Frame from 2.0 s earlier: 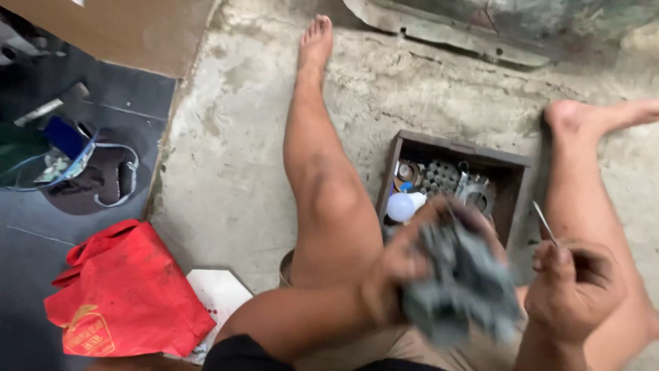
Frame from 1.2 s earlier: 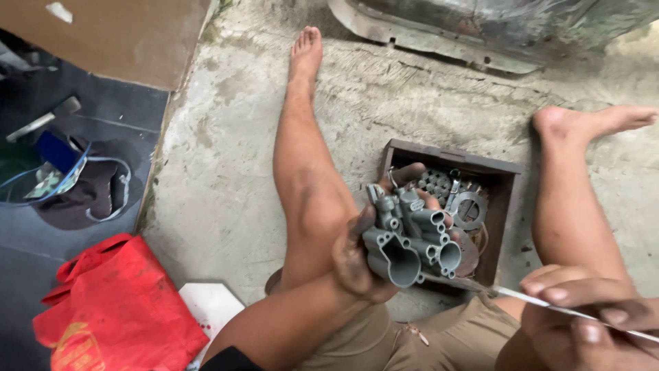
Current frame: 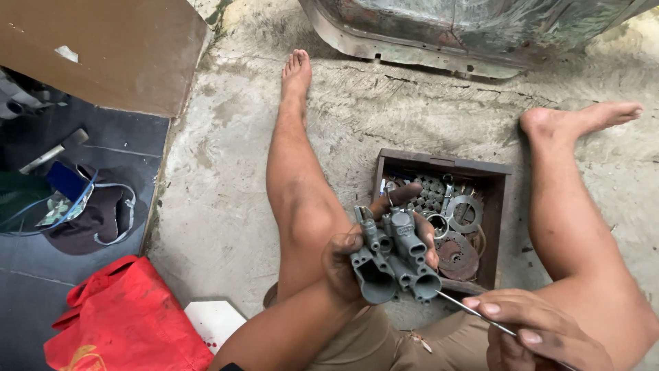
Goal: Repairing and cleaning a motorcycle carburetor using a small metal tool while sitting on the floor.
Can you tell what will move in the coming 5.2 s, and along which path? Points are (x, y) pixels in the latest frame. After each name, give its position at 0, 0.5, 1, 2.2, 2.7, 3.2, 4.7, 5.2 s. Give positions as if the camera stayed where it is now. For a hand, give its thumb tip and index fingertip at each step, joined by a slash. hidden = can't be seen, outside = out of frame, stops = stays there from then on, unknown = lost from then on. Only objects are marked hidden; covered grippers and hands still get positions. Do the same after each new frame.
grey metal carburetor body: (394, 257) (399, 253) (401, 252) (401, 249) (396, 244) (398, 243) (381, 246) (381, 247)
thin metal rod tool: (507, 331) (507, 330) (491, 319) (501, 304) (488, 288) (489, 284) (459, 273) (459, 274)
left hand: (356, 241)/(416, 187) (365, 243)/(414, 184) (373, 248)/(413, 186) (373, 241)/(408, 186) (371, 240)/(400, 180) (376, 246)/(406, 183) (377, 256)/(390, 192) (379, 259)/(392, 194)
right hand: (638, 115)/(626, 118) (635, 115)/(628, 115) (631, 116)/(623, 117) (632, 114)/(623, 116) (630, 116)/(619, 117) (632, 119)/(624, 118) (459, 282)/(464, 277) (455, 279)/(459, 274)

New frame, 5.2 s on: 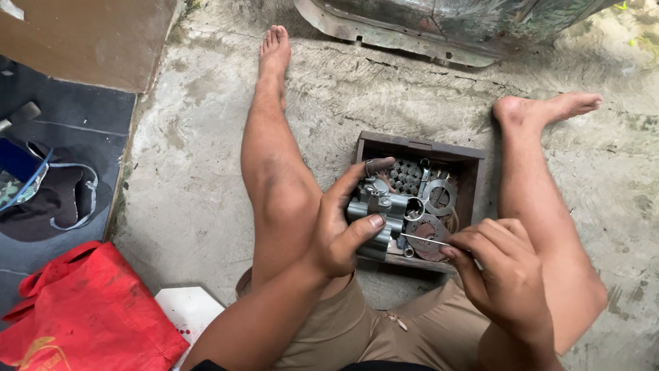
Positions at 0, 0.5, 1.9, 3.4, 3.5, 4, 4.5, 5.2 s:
left hand: (375, 227)/(388, 162) (372, 222)/(388, 162) (372, 218)/(387, 160) (375, 215)/(388, 160) stops
right hand: (444, 249)/(449, 245) (445, 250)/(451, 251) (441, 249)/(449, 243) (442, 246)/(448, 243) (442, 249)/(448, 242) (446, 245)/(455, 238) (448, 249)/(451, 241) (452, 244)/(458, 256)

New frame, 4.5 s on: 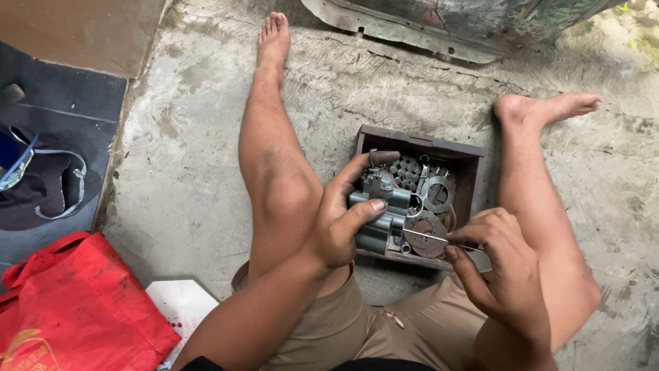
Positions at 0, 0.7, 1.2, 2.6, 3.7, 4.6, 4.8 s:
grey metal carburetor body: (379, 209) (382, 210) (388, 208) (385, 214) (390, 220) (390, 221) (394, 223)
thin metal rod tool: (453, 242) (455, 246) (457, 241) (474, 255) (440, 245) (439, 249) (436, 250)
left hand: (377, 209)/(392, 156) (378, 209)/(397, 157) (380, 207)/(399, 154) (381, 214)/(400, 162) (390, 223)/(408, 167) (388, 223)/(406, 170) (393, 227)/(410, 173)
right hand: (449, 248)/(453, 240) (453, 243)/(459, 255) (455, 247)/(459, 251) (476, 261)/(484, 256) (429, 246)/(434, 243) (437, 258)/(436, 248) (431, 248)/(436, 257)

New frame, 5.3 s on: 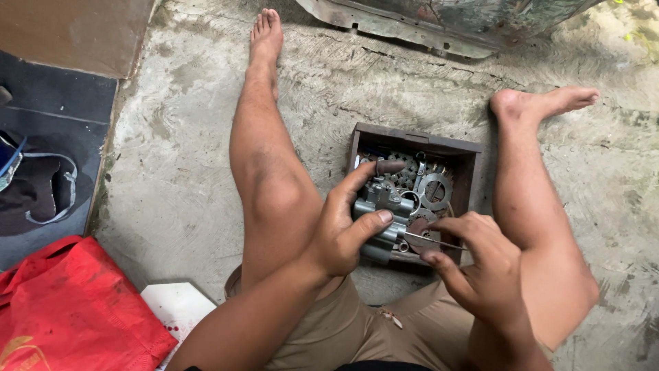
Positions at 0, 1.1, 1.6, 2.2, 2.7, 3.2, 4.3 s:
thin metal rod tool: (438, 242) (434, 234) (435, 245) (458, 246) (475, 240) (475, 227) (506, 238)
left hand: (382, 221)/(399, 165) (380, 221)/(397, 163) (381, 226)/(401, 166) (375, 218)/(391, 161) (364, 207)/(385, 155) (352, 198)/(391, 155) (338, 212)/(394, 160)
right hand: (421, 252)/(434, 227) (431, 238)/(438, 233) (429, 250)/(436, 245) (456, 255)/(456, 248) (487, 248)/(487, 244) (486, 233)/(492, 234) (472, 245)/(486, 239)

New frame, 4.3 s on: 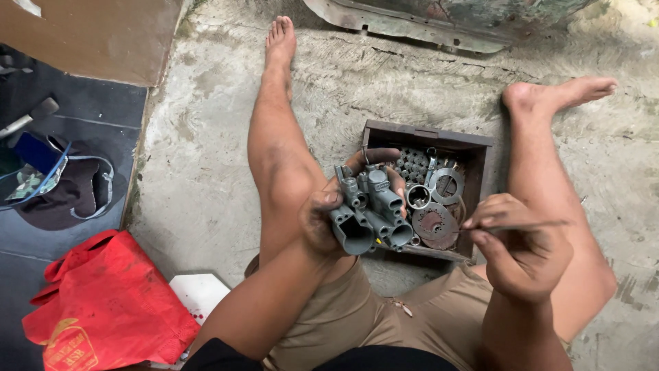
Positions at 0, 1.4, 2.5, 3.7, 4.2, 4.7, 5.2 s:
grey metal carburetor body: (372, 210) (375, 225) (383, 222) (381, 224) (381, 220) (376, 224) (377, 236)
thin metal rod tool: (510, 227) (438, 271) (426, 258) (418, 262) (425, 259) (428, 273) (415, 285)
left hand: (339, 200)/(393, 151) (361, 250)/(373, 180) (357, 223)/(391, 166) (355, 218)/(413, 174) (356, 213)/(407, 166) (350, 216)/(405, 173) (347, 246)/(381, 186)
right hand: (476, 235)/(489, 228) (426, 266)/(427, 262) (410, 249)/(406, 242) (412, 261)/(416, 258) (416, 257)/(421, 253) (416, 266)/(426, 266) (404, 295)/(407, 280)

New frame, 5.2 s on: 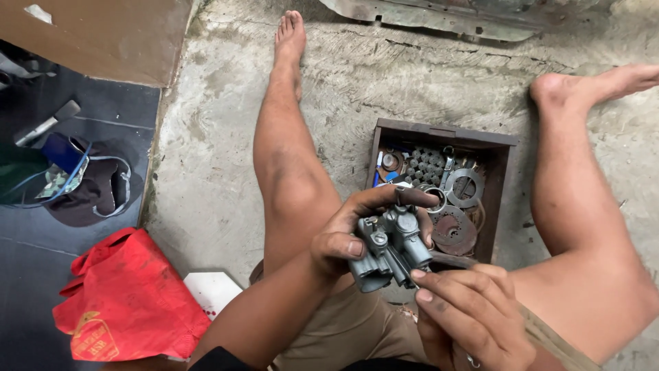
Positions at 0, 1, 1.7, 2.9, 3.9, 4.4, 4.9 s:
grey metal carburetor body: (389, 245) (382, 246) (388, 246) (389, 256) (385, 256) (392, 246) (404, 223)
thin metal rod tool: (430, 299) (411, 297) (418, 295) (424, 302) (419, 304) (434, 291) (450, 256)
left hand: (357, 254)/(394, 191) (347, 250)/(390, 188) (355, 249)/(392, 188) (363, 274)/(398, 208) (353, 269)/(387, 204) (362, 257)/(425, 204) (405, 251)/(413, 155)
right hand: (419, 308)/(422, 293) (401, 317)/(406, 308) (408, 310)/(413, 300) (416, 312)/(423, 302) (414, 314)/(422, 308) (423, 290)/(431, 289) (437, 256)/(441, 251)

